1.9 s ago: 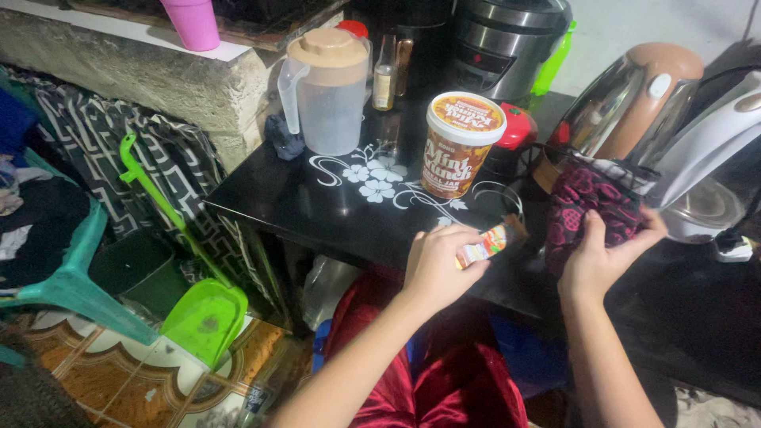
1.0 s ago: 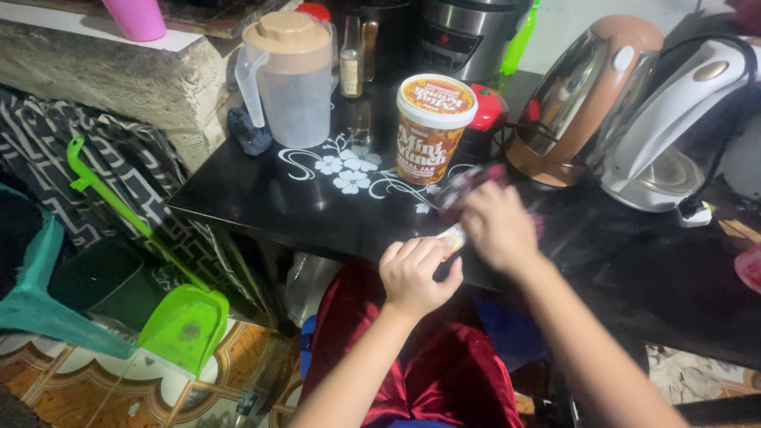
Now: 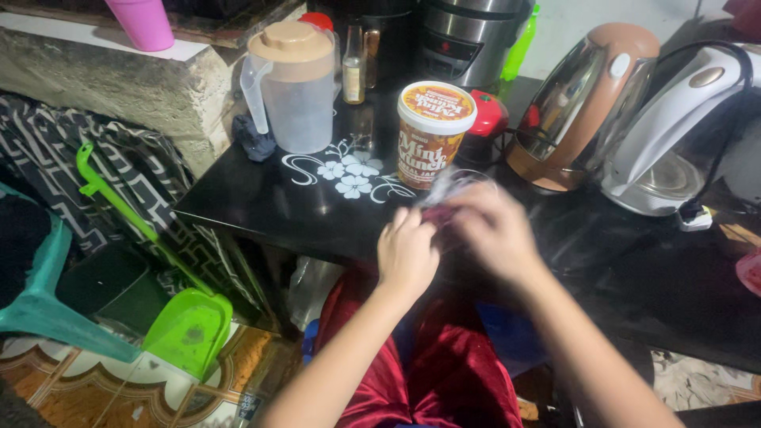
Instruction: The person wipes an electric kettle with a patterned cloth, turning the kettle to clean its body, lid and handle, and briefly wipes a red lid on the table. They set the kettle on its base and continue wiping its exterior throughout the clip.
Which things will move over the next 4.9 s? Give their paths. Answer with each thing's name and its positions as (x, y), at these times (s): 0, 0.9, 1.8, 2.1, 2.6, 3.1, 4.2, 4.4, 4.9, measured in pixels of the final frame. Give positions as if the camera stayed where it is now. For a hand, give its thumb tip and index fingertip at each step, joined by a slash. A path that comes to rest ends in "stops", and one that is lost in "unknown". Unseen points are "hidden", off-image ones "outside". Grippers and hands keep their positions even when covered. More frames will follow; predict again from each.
maroon and black patterned cloth: (454, 202) (470, 182) (534, 197) (492, 206) (481, 208) (468, 212) (523, 117) (476, 119) (488, 106)
long yellow-orange sachet: (455, 235) (455, 235) (476, 220) (453, 182) (448, 181) (375, 194) stops
Mini Krunch cereal tub: (432, 136) (432, 136) (432, 136) (432, 136) (432, 136) (432, 136) (479, 194) (475, 196) (481, 190)
left hand: (434, 242)/(432, 236) (442, 241)/(433, 244) (471, 248)/(458, 229) (465, 205)/(466, 195) (452, 204)/(452, 189) (367, 187)/(367, 180) (500, 219)/(460, 163) (497, 210)/(467, 152) (501, 211)/(465, 150)
right hand: (460, 217)/(452, 200) (472, 198)/(464, 183) (561, 187)/(555, 171) (503, 228)/(511, 187) (458, 228)/(481, 196) (469, 225)/(487, 192) (506, 162)/(509, 135) (475, 149)/(470, 136) (477, 138)/(477, 123)

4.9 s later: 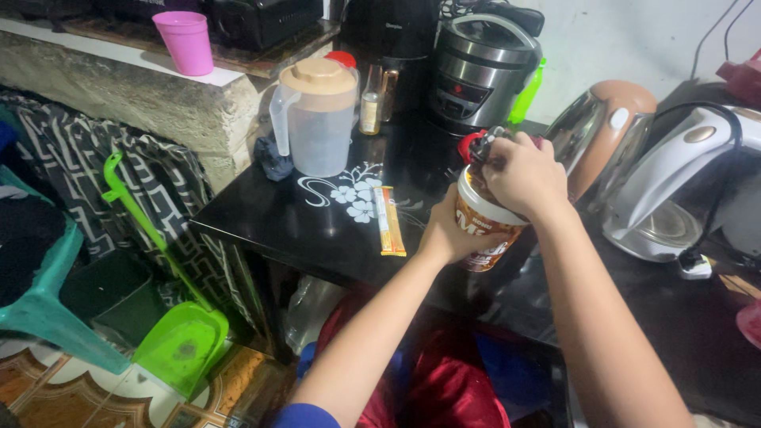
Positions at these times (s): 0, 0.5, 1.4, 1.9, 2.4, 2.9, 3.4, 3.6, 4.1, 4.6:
maroon and black patterned cloth: (497, 145) (510, 146) (519, 173) (526, 209) (506, 235) (500, 243) (487, 295) (527, 273) (548, 268) (553, 267)
Mini Krunch cereal tub: (489, 221) (488, 216) (471, 229) (466, 215) (452, 199) (455, 201) (450, 195) (464, 199) (489, 210) (486, 208)
left hand: (506, 242)/(474, 184) (505, 243)/(477, 191) (466, 217)/(476, 202) (438, 184)/(481, 198) (418, 180)/(458, 181) (420, 183)/(462, 183) (425, 186)/(444, 186) (472, 214)/(449, 179) (504, 240)/(465, 184) (469, 208)/(439, 174)
right hand: (486, 173)/(487, 160) (515, 164)/(513, 150) (502, 193)/(509, 186) (517, 242)/(529, 223) (462, 253)/(490, 234) (463, 261)/(477, 248) (494, 308)/(476, 293) (550, 279)/(548, 267) (568, 283)/(586, 268) (562, 279)/(583, 267)

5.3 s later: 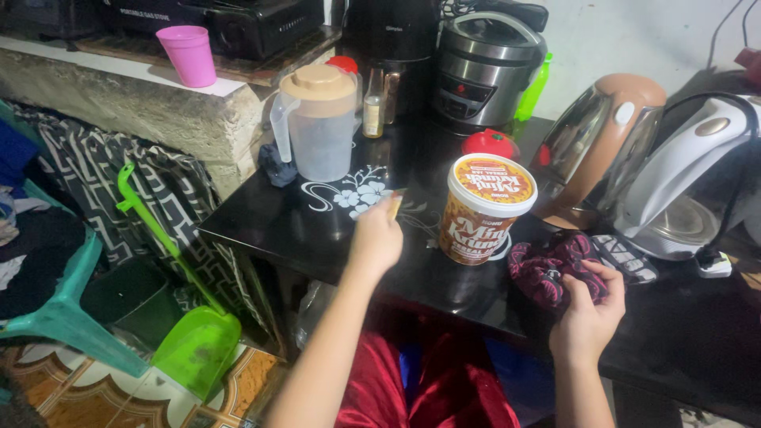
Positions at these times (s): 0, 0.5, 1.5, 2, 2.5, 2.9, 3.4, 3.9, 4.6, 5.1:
maroon and black patterned cloth: (559, 267) (555, 269) (515, 259) stops
long yellow-orange sachet: (394, 204) (521, 155) (495, 177) (356, 181) (267, 147) (239, 152) (249, 159) stops
Mini Krunch cereal tub: (485, 210) (485, 210) (485, 201) (345, 200) (270, 172) (245, 179) (257, 186) stops
red-lidded mini waffle maker: (489, 146) (489, 146) (489, 146) (489, 146) (489, 146) (489, 146) (489, 146) (470, 167) (470, 161) (468, 211)
left hand: (389, 217)/(389, 197) (514, 192)/(502, 165) (501, 233)/(473, 167) (361, 232)/(330, 187) (267, 196)/(233, 152) (239, 201)/(200, 152) (304, 209)/(239, 176) (423, 205)/(424, 171) (455, 188)/(439, 182) (475, 200)/(456, 191)
right hand: (566, 278)/(584, 265) (563, 279)/(585, 267) (515, 248)/(555, 213) (371, 193)/(360, 167) (271, 151)/(272, 134) (235, 164)/(244, 141) (322, 170)/(317, 121) (469, 187)/(481, 142) (468, 190)/(470, 151) (491, 243)/(497, 210)

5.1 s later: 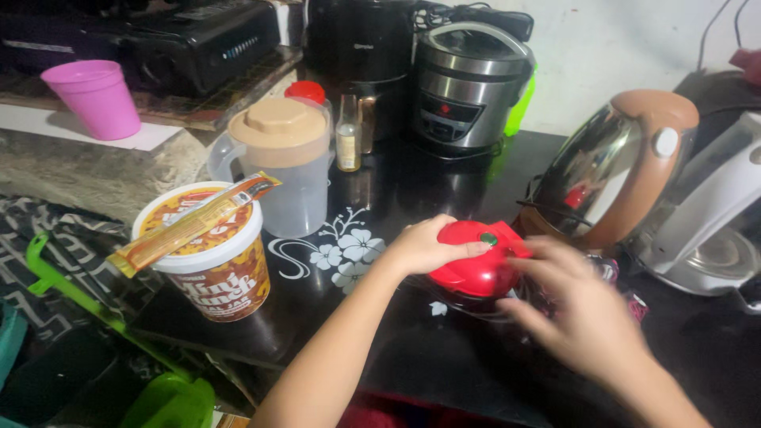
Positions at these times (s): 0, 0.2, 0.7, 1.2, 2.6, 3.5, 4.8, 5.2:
maroon and black patterned cloth: (612, 291) (577, 304) (494, 240) (479, 253) (615, 241) (512, 274) (482, 285) (475, 282)
red-lidded mini waffle maker: (476, 259) (482, 258) (459, 273) (476, 251) (477, 223) (413, 194) (390, 199) (389, 197)
left hand: (484, 249)/(455, 228) (486, 249)/(457, 226) (456, 227)/(464, 229) (451, 226)/(462, 227) (446, 191)/(478, 191) (386, 172)/(388, 169) (378, 185)/(350, 175) (399, 196)/(354, 177)
right hand: (513, 310)/(516, 265) (550, 339)/(575, 290) (472, 268)/(474, 228) (454, 299)/(457, 265) (581, 257)/(610, 224) (508, 270)/(514, 241) (489, 286)/(489, 257) (484, 288)/(485, 259)

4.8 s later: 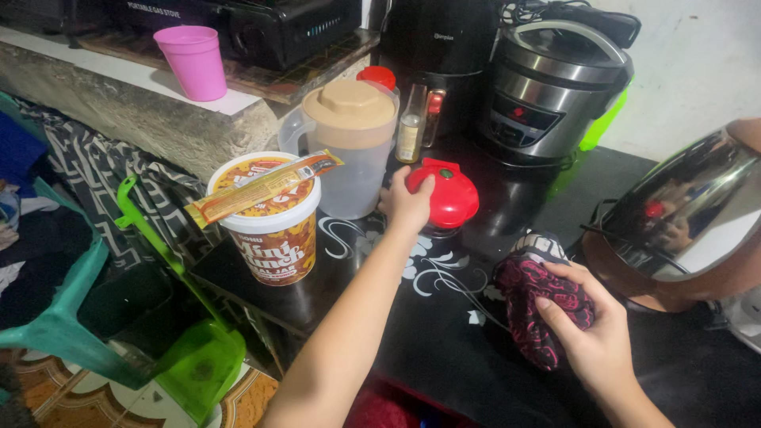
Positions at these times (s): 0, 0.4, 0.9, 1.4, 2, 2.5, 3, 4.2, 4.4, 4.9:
maroon and black patterned cloth: (541, 297) (532, 293) (522, 295) (458, 243) (458, 243) (458, 243) (458, 243) (458, 243) (458, 243) (700, 305)
red-lidded mini waffle maker: (442, 196) (443, 194) (468, 194) (461, 191) (468, 180) (468, 184) (464, 188) (416, 166) stops
left hand: (433, 180)/(406, 166) (453, 194)/(410, 169) (444, 181)/(422, 180) (431, 213)/(426, 185) (442, 216)/(437, 201) (436, 213)/(439, 203) (426, 215)/(430, 199) (451, 182)/(407, 167) (459, 185)/(412, 170) (531, 246)/(489, 197)
right hand: (539, 301)/(543, 271) (533, 302)/(539, 272) (534, 295)/(539, 271) (455, 243)/(477, 204) (479, 212)/(483, 187) (480, 218)/(485, 200) (476, 229)/(479, 198) (439, 234)/(436, 175) (480, 231)/(487, 161) (721, 274)/outside

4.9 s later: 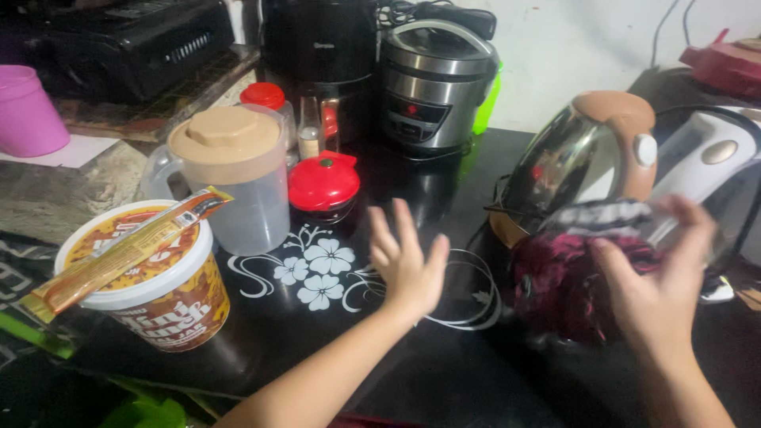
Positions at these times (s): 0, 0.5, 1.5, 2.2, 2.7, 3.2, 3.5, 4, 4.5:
maroon and black patterned cloth: (583, 276) (525, 304) (667, 256) (553, 355) (469, 335) (503, 376) (519, 350) (480, 367) (465, 391)
steel and tan electric kettle: (577, 172) (570, 184) (483, 288) (473, 292) (485, 268) (471, 289) (468, 279) (507, 268) (502, 265)
left hand: (446, 241)/(399, 202) (470, 241)/(432, 189) (414, 301)/(408, 254) (413, 303)/(412, 244) (394, 299)/(412, 262) (319, 260)/(395, 232) (391, 173)/(408, 197) (463, 196)/(467, 176) (461, 195)/(462, 182)
right hand: (596, 237)/(677, 195) (539, 233)/(548, 222) (678, 126)/(670, 81) (504, 222)/(490, 187) (433, 318)/(416, 313) (462, 234)/(456, 184) (500, 201)/(535, 121) (474, 367)/(455, 337) (470, 380)/(450, 359)

